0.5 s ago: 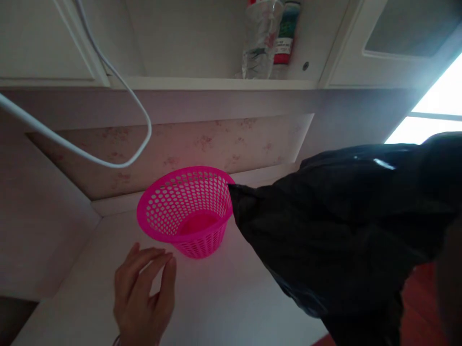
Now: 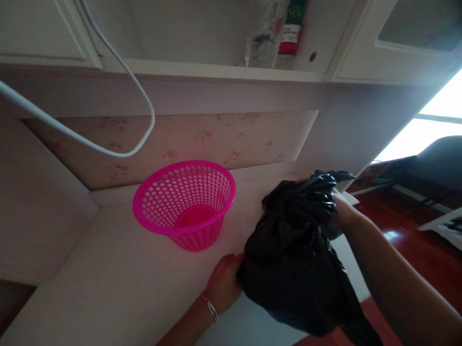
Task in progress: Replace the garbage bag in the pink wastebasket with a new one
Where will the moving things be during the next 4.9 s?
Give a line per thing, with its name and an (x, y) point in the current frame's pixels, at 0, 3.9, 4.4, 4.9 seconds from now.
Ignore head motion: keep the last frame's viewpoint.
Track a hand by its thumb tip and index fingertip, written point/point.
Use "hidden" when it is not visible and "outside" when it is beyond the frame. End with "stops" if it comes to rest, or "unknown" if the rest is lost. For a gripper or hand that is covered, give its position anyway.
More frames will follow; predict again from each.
pink perforated wastebasket: (188, 205) (189, 205) (192, 210) (215, 233)
black garbage bag with trash: hidden (303, 213) (320, 181) (306, 138)

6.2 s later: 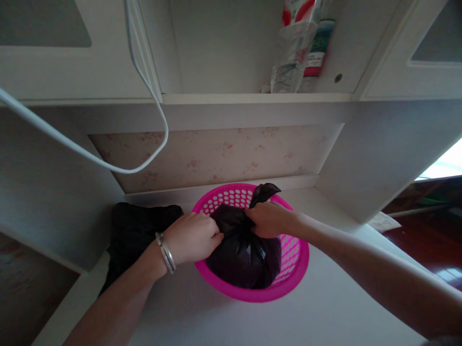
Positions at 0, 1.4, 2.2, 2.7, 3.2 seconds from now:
black garbage bag with trash: (243, 246) (241, 240) (240, 229) (237, 238) (248, 275)
left hand: (222, 234)/(215, 248) (218, 205)/(221, 205) (179, 196)/(175, 192) unknown
right hand: (256, 225)/(251, 221) (255, 220)/(252, 215) (335, 199)/(332, 197) (428, 254)/(414, 263) (325, 264)/(338, 271)

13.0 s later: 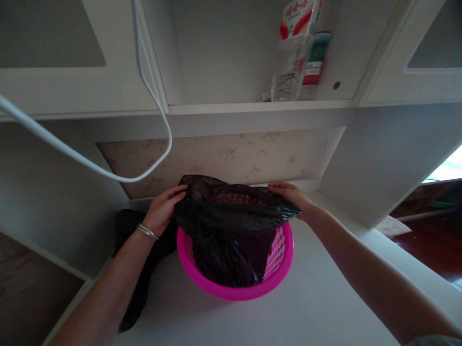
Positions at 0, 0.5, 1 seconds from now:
black garbage bag with trash: (231, 231) (230, 232) (250, 243)
left hand: (188, 192)/(186, 187) (137, 247)/(145, 210) (207, 217)/(208, 208)
right hand: (268, 189)/(269, 187) (341, 201)/(310, 180) (280, 239)/(268, 227)

